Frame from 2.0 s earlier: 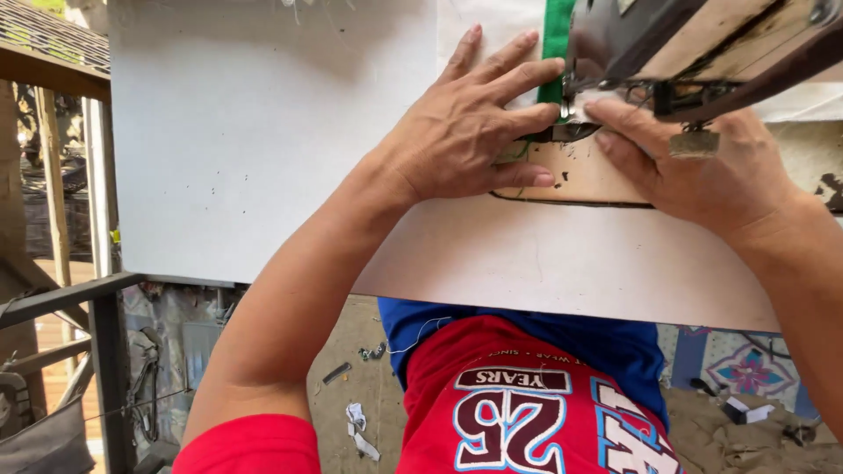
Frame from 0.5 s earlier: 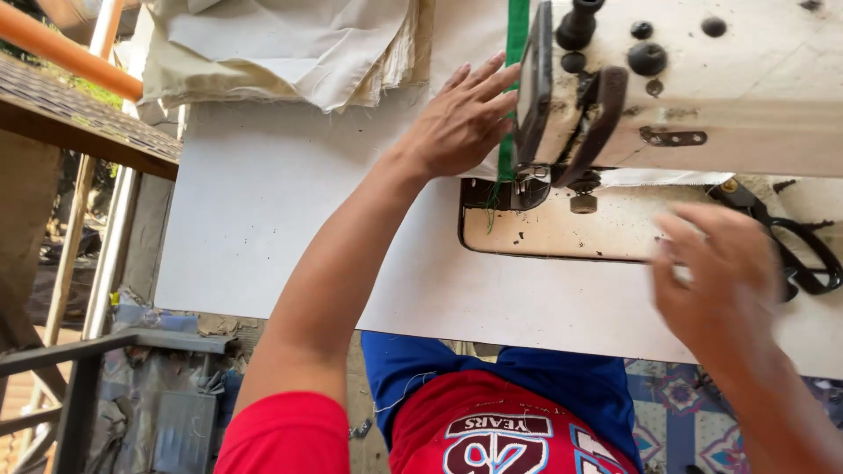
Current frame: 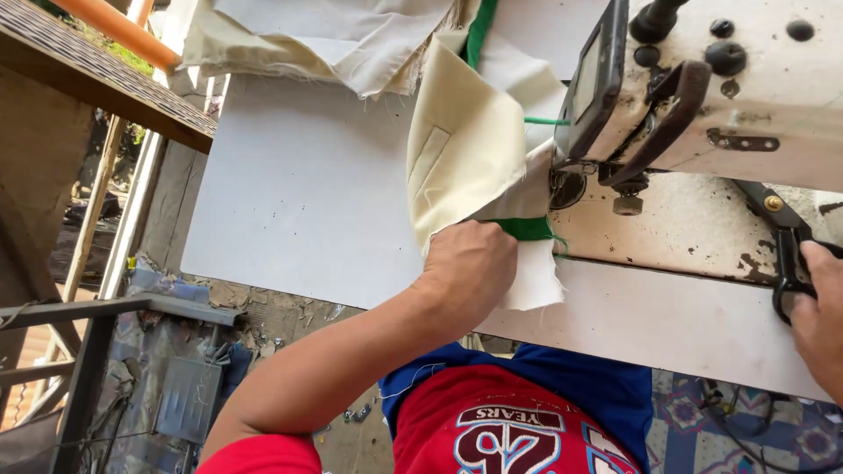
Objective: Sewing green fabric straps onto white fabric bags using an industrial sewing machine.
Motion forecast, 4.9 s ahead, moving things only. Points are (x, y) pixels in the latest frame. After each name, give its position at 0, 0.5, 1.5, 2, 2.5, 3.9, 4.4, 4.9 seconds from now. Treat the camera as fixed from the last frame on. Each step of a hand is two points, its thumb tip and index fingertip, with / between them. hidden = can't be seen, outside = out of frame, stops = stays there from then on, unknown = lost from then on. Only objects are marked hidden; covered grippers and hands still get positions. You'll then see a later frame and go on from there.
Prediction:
white fabric bag panel: (481, 165) (388, 238) (380, 247) (393, 255) (406, 252) (457, 263) stops
green fabric strap: (520, 229) (416, 136) (423, 132) (389, 123) (455, 111) (467, 86) (510, 163) (542, 146)
large black scissors: (782, 226) (694, 379) (511, 349) hidden hidden (682, 231) stops
left hand: (478, 254)/(484, 269) (448, 319)/(429, 262) (460, 317)/(427, 252) (385, 309)/(368, 261) (379, 248)/(353, 198) (383, 96)/(387, 91) (475, 138)/(497, 87) outside
right hand: (795, 303)/(800, 286) (745, 392)/(729, 372) (529, 428)/(534, 400) unknown

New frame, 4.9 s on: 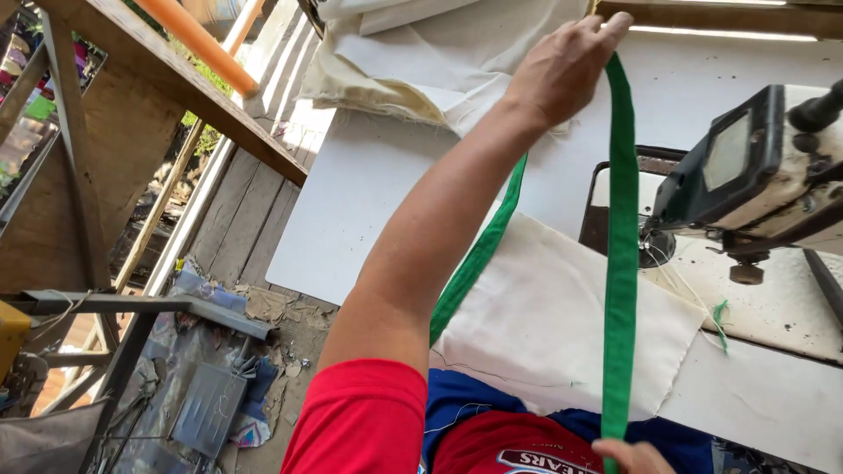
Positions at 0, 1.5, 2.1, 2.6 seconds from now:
white fabric bag panel: (547, 316) (547, 316) (539, 309) (529, 298)
green fabric strap: (623, 198) (630, 194) (611, 245) (594, 206)
left hand: (592, 42)/(611, 38) (592, 26)/(593, 32) (598, 366)/(613, 312) (600, 269)/(600, 214)
right hand: (599, 462)/(592, 436) (570, 392)/(576, 353) (670, 271)/(680, 259) (673, 321)/(690, 316)

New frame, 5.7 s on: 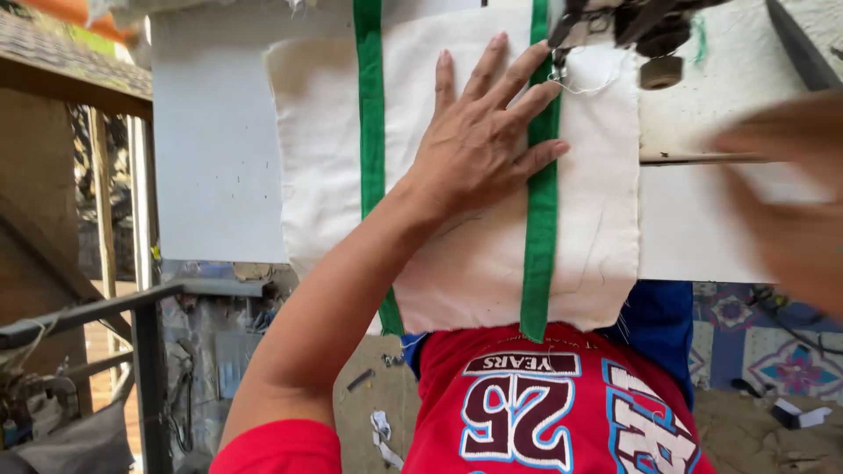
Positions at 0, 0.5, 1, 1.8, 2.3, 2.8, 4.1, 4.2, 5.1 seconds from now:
white fabric bag panel: (461, 198) (459, 183) (448, 179) (463, 190) (466, 186) (469, 187) (480, 183) (482, 181) (474, 172)
left hand: (563, 145)/(554, 83) (564, 158)/(554, 90) (551, 140)/(547, 94) (571, 131)/(577, 79) (572, 145)/(593, 69) (568, 139)/(583, 62) (570, 145)/(554, 82) (571, 143)/(550, 83) (560, 101)/(531, 50)
right hand: (675, 159)/(676, 120) (661, 62)/(680, 62) unknown

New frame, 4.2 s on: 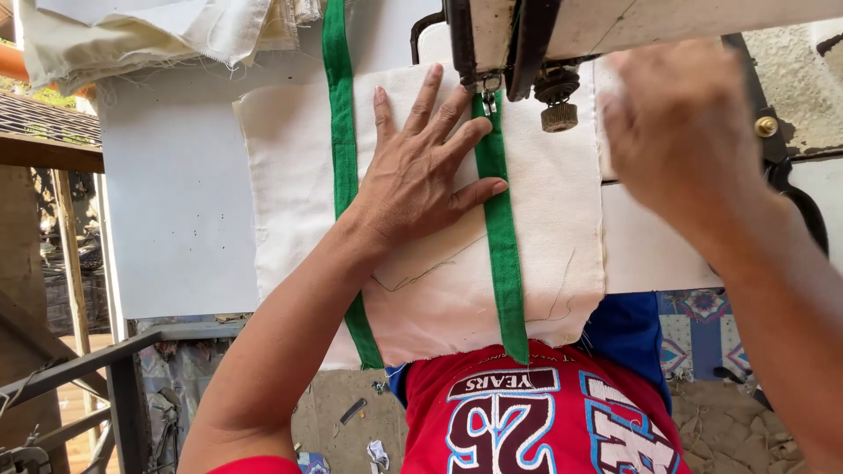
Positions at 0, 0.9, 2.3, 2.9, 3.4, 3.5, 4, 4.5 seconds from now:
left hand: (509, 184)/(484, 129) (496, 145)/(464, 100) (501, 151)/(468, 95) (503, 156)/(471, 103) (511, 157)/(477, 100) (509, 155)/(473, 95) (507, 134)/(495, 48) (507, 144)/(481, 56)
right hand: (611, 87)/(628, 111) (558, 341)/(544, 327) (529, 348)/(517, 348) (532, 371)/(512, 361) (532, 379)/(515, 367) (537, 380)/(519, 367) (533, 375)/(517, 364) (544, 383)/(525, 368)

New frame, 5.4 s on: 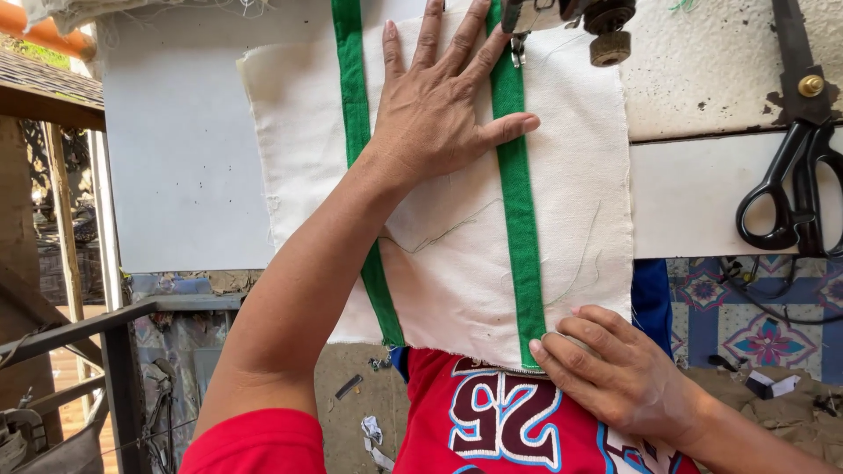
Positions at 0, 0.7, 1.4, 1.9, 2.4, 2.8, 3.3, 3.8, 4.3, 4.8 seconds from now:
white fabric bag panel: (445, 191) (445, 178) (450, 177) (453, 178) (455, 175) (457, 183) (449, 185) (450, 181) (449, 180) (447, 172)
green fabric strap: (516, 191) (511, 177) (505, 176) (509, 181) (510, 175) (508, 175) (509, 177) (507, 181) (506, 177) (505, 166)
left hand: (535, 120)/(506, 18) (534, 94)/(506, 22) (533, 99)/(515, 6) (532, 105)/(508, 4) (529, 115)/(502, 3) (529, 120)/(501, 22) (518, 125)/(504, 78) (513, 126)/(499, 81) (516, 125)/(499, 89) (527, 350)/(492, 348)
right hand: (553, 359)/(536, 346) (544, 345)/(537, 300) (548, 127)/(564, 61) (553, 126)/(568, 60) (555, 127)/(570, 60) (554, 125)/(572, 59) (632, 79)/(676, 13) (614, 148)/(614, 110) (615, 150)/(616, 109) (579, 348)/(588, 360)

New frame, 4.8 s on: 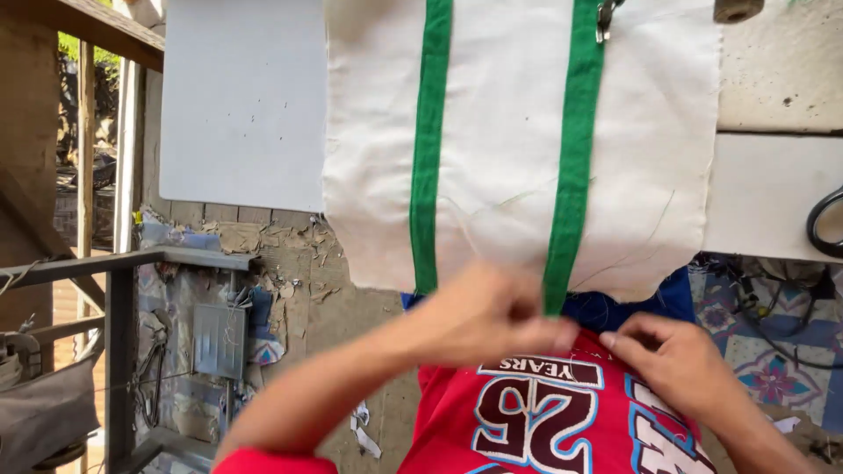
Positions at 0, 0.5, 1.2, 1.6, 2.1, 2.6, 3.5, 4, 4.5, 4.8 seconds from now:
white fabric bag panel: (514, 138) (501, 178) (521, 197) (516, 204) (516, 203) (517, 202) (521, 160) (520, 159) (522, 160) (534, 153)
green fabric strap: (576, 138) (564, 171) (581, 190) (577, 194) (580, 189) (581, 199) (575, 165) (576, 163) (581, 165) (592, 159)
left hand: (570, 324)/(530, 321) (535, 332)/(540, 302) (547, 342)/(548, 327) (542, 341)/(547, 319) (542, 342)/(548, 327) (550, 102)/(549, 69) (578, 87)/(574, 41) (577, 92)/(574, 46) (580, 93)/(579, 47) (545, 292)/(510, 317)
right hand: (606, 342)/(613, 355) (621, 328)/(611, 313) (567, 367)/(554, 342) (571, 368)/(556, 345) (565, 370)/(554, 348) (563, 359)/(552, 345) (573, 362)/(556, 339) (570, 361)/(555, 339) (566, 338)/(555, 325) (569, 336)/(556, 323)

